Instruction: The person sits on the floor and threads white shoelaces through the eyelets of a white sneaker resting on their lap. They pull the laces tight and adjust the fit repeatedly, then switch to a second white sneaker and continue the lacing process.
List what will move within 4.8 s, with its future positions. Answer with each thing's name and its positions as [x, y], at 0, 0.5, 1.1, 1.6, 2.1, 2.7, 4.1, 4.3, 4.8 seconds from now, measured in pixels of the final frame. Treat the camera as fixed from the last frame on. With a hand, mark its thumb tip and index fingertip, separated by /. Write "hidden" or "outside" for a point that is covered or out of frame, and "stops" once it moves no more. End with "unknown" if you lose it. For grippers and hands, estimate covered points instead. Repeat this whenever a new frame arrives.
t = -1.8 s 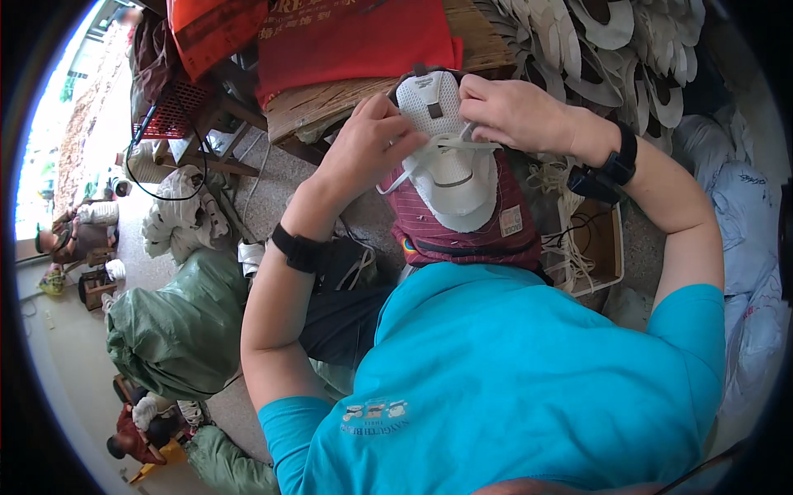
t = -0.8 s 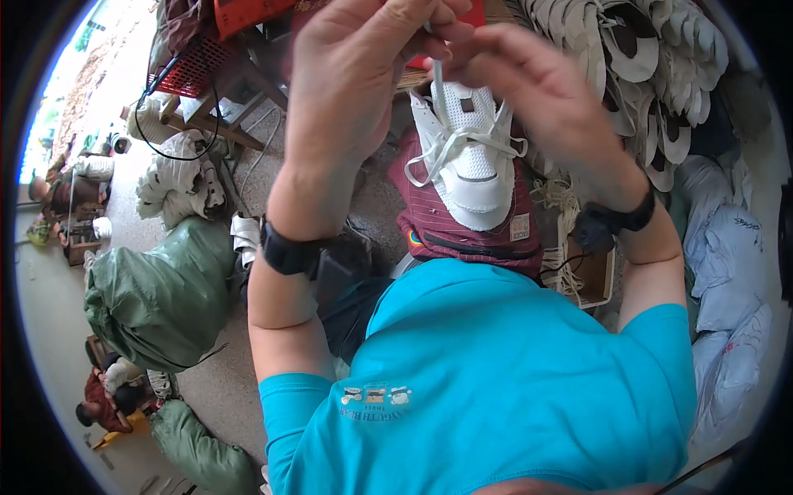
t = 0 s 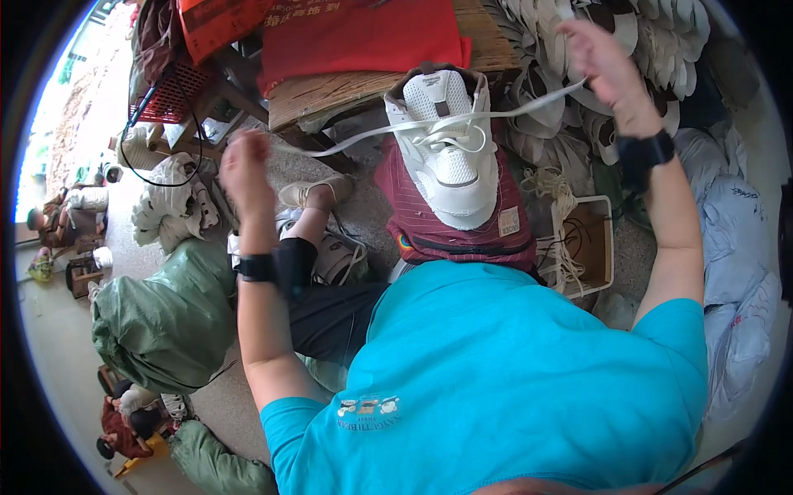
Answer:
left hand: [241, 136]/[254, 135] [165, 173]/[164, 168] [374, 115]/[385, 114] [403, 134]/[414, 143] [410, 133]/[403, 139] [421, 147]/[416, 134] [420, 141]/[414, 137] [419, 146]/[413, 140] [403, 130]/[398, 125]
right hand: [571, 29]/[560, 35] [680, 30]/[667, 23] [486, 109]/[480, 120] [480, 118]/[485, 134] [472, 122]/[483, 120] [462, 137]/[460, 128] [470, 138]/[472, 130] [467, 142]/[467, 132] [469, 133]/[470, 122]

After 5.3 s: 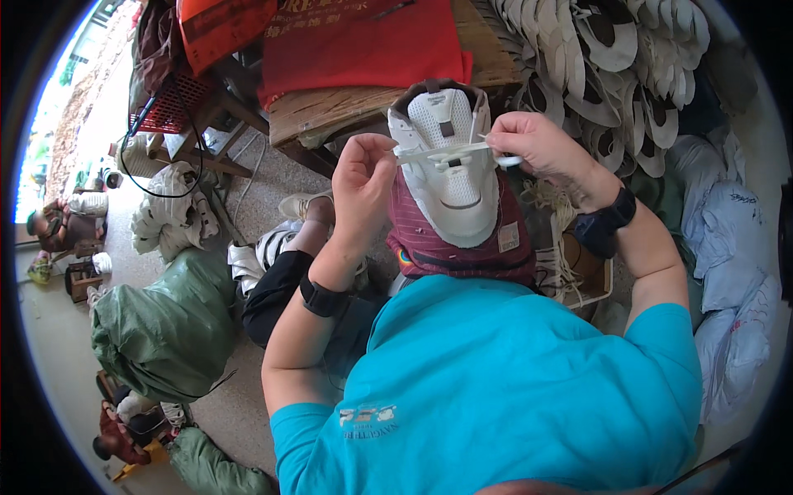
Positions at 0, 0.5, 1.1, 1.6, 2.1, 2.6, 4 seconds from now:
left hand: [391, 154]/[393, 142] [407, 152]/[407, 134] [412, 143]/[404, 143] [407, 104]/[407, 111] [430, 141]/[422, 128] [426, 137]/[418, 127] [414, 138]/[414, 133]
right hand: [496, 139]/[497, 143] [486, 138]/[478, 119] [462, 121]/[465, 128] [464, 118]/[461, 110] [457, 126]/[457, 117] [457, 121]/[452, 115] [391, 51]/[384, 44]

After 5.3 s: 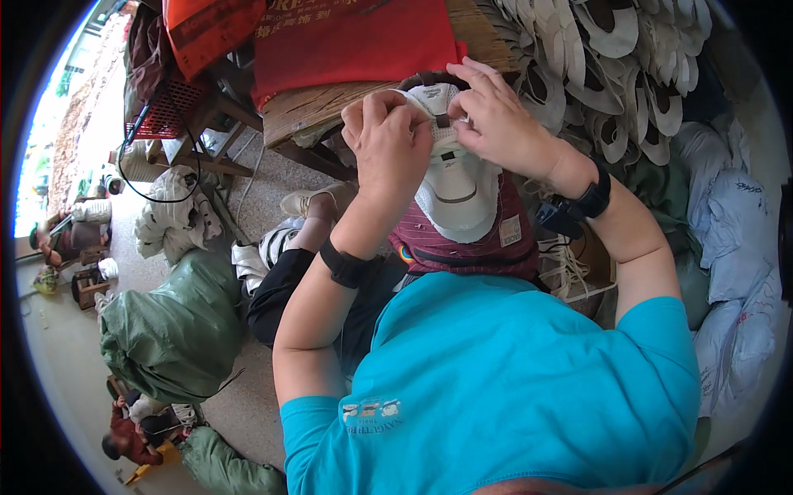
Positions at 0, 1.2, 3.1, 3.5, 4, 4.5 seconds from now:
left hand: [422, 127]/[420, 122] [408, 178]/[401, 171] [290, 160]/[289, 156] [292, 167]/[293, 164] [260, 171]/[260, 169] [379, 144]/[366, 124]
right hand: [460, 124]/[459, 112] [527, 50]/[526, 55] [490, 136]/[502, 139] [481, 111]/[481, 109] [474, 109]/[463, 111] [455, 118]/[460, 108]

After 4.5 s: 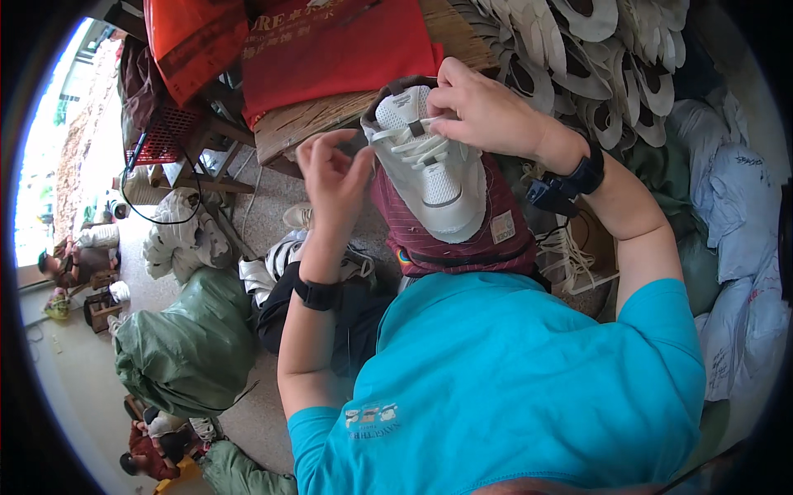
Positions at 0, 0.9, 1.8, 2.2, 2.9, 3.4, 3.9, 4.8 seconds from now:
left hand: [366, 154]/[351, 136] [317, 192]/[318, 188] [306, 153]/[307, 141] [372, 145]/[376, 145] [379, 152]/[374, 161] [376, 136]/[370, 119] [373, 142]/[370, 139] [355, 45]/[363, 42]
right hand: [436, 121]/[440, 110] [506, 114]/[504, 113] [497, 87]/[491, 78] [468, 115]/[463, 127] [461, 126]/[467, 119] [467, 121]/[449, 102] [468, 119]/[472, 106] [375, 78]/[370, 90]

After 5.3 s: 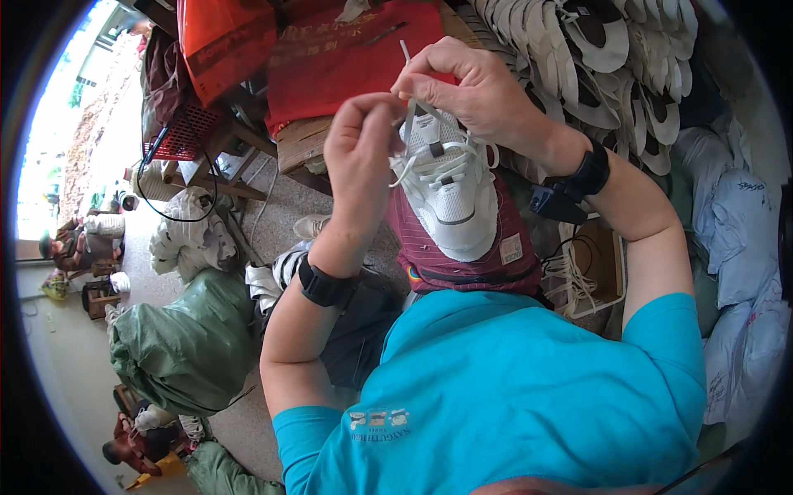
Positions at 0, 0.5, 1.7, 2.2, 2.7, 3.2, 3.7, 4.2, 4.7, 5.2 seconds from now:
white sneaker upper: [446, 181] [446, 181] [446, 181] [447, 181] [447, 182] [445, 182] [452, 179] [486, 157] [486, 155] [467, 153]
white shoelace: [440, 161] [441, 162] [442, 161] [442, 161] [442, 161] [440, 158] [456, 151] [489, 125] [494, 124] [464, 143]
white sneaker upper: hidden hidden hidden hidden hidden hidden hidden [371, 302] [362, 300] [291, 328]
left hand: [388, 105]/[396, 95] [384, 114]/[400, 110] [387, 165]/[382, 166] [389, 152]/[372, 142] [405, 141]/[397, 142] [305, 149]/[312, 146] [276, 300]/[280, 300] [372, 321]/[367, 323] [362, 321]/[359, 326] [296, 359]/[282, 351]
right hand: [409, 90]/[407, 95] [451, 66]/[429, 61] [480, 128]/[469, 114] [477, 123]/[466, 117] [474, 135]/[478, 125] [441, 76]/[442, 79] [445, 124]/[441, 118] [500, 92]/[497, 81] [501, 99]/[489, 108] [488, 85]/[469, 109]

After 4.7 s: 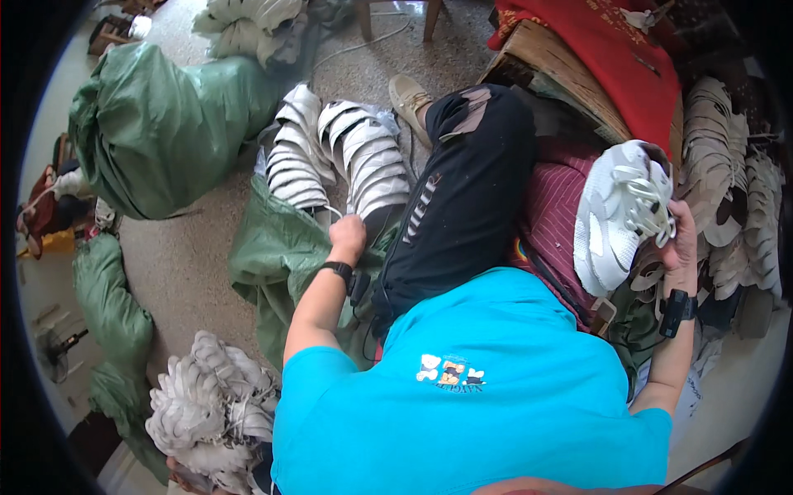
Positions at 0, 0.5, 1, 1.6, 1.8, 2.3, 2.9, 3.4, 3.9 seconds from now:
white sneaker upper: [622, 213] [623, 203] [672, 28] [637, 25] stops
white shoelace: [646, 202] [627, 194] [634, 3] [617, 36] stops
white sneaker upper: [379, 204] [311, 185] [300, 184] [581, 105] [588, 148] [622, 197] [582, 212] [570, 189] [574, 195]
left hand: [363, 223]/[355, 225] [288, 222]/[279, 202] [332, 203]/[277, 142] [626, 120]/[632, 105] [581, 108]/[586, 110] [633, 160]/[610, 102] [616, 166]/[593, 132] [604, 142]/[577, 135] [611, 150]/[577, 133]
right hand: [672, 201]/[656, 192] [687, 195]/[656, 184] [636, 17]/[659, 11] [637, 194]/[598, 155] [640, 221]/[623, 184] [625, 272]/[632, 252] [633, 179]/[639, 159] [600, 285]/[593, 284] [588, 280]/[590, 284]

